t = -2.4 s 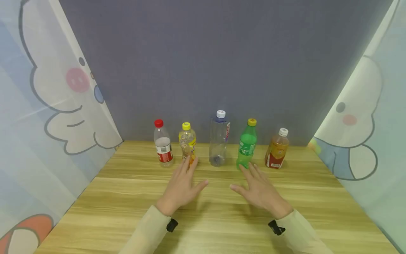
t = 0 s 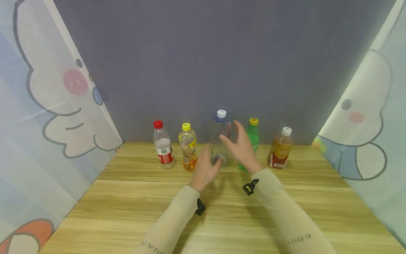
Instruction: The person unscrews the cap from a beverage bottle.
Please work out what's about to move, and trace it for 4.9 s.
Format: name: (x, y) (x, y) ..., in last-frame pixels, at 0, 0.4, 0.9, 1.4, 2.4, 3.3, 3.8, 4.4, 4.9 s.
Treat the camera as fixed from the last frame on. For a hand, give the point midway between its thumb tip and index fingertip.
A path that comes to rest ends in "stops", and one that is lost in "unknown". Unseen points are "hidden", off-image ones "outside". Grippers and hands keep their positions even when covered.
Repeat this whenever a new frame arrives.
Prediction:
large clear plastic bottle: (219, 141) (220, 141) (220, 141) (221, 142) (222, 145) (223, 152) (221, 156) stops
white bottle cap: (221, 114) (221, 113) (221, 113) (223, 115) (231, 120) (238, 130) (238, 136) (240, 137) (242, 141)
left hand: (214, 151) (214, 149) (215, 149) (217, 150) (219, 154) (217, 163) (214, 169) stops
right hand: (228, 127) (226, 123) (224, 120) (225, 121) (233, 127) (238, 138) (236, 145) (238, 148) (244, 147)

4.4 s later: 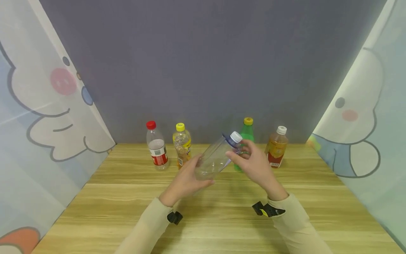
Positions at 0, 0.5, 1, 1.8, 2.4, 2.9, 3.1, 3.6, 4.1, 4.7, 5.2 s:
large clear plastic bottle: (217, 157) (216, 160) (217, 162) (219, 164) stops
white bottle cap: (236, 137) (238, 141) (241, 147) (244, 151) stops
right hand: (234, 148) (240, 147) (243, 147) (244, 152) (244, 152) (243, 153) (242, 155) (242, 157) (240, 155) (245, 150) (244, 152)

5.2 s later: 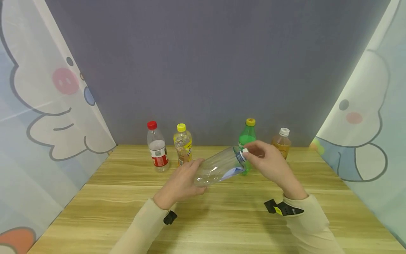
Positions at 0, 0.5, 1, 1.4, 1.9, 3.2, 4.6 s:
large clear plastic bottle: (219, 167) (219, 166) (219, 166) (219, 167) (219, 166) (216, 161) (212, 151)
white bottle cap: (246, 152) (245, 153) (247, 154) (246, 157) (246, 153) (252, 149) (250, 161)
left hand: (205, 178) (204, 177) (205, 177) (205, 177) (204, 176) (202, 172) (208, 166)
right hand: (245, 152) (245, 154) (246, 148) (245, 154) (246, 154) (252, 150) (250, 163)

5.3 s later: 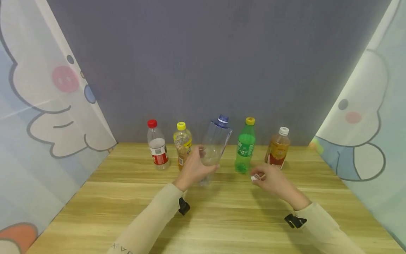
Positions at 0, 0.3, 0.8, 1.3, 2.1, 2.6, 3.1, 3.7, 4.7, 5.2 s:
white bottle cap: (255, 178) (257, 184) (256, 194) (258, 202) (261, 205) (262, 206) stops
left hand: (211, 159) (211, 156) (213, 154) (213, 154) (214, 152) stops
right hand: (253, 182) (255, 189) (254, 202) (256, 210) (261, 214) (262, 214) (263, 215) (255, 198) (255, 148) (255, 134)

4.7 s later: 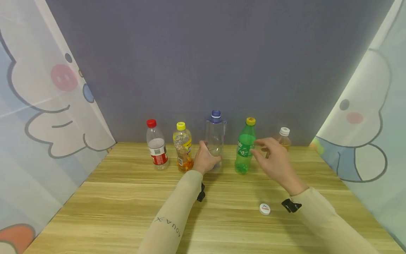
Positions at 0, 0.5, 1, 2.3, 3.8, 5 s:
green Sprite bottle with yellow cap: (246, 147) (246, 147) (246, 146) (246, 150) (239, 161) (229, 156)
left hand: (214, 151) (214, 151) (214, 151) (215, 152) (224, 168) (224, 167)
right hand: (255, 148) (255, 134) (250, 131) (250, 137) (243, 146) (236, 146)

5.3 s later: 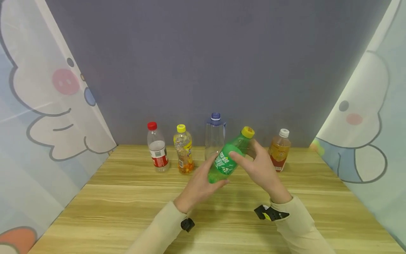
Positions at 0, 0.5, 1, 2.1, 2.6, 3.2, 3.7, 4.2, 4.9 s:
green Sprite bottle with yellow cap: (228, 157) (225, 159) (224, 158) (223, 161) (224, 162) (224, 162) (224, 163) (224, 165) (223, 170)
left hand: (225, 169) (220, 170) (216, 169) (209, 169) (210, 170) (211, 170) (210, 171) (210, 172) (211, 179)
right hand: (235, 149) (233, 150) (236, 147) (247, 148) (249, 153) (249, 152) (249, 153) (249, 155) (250, 159)

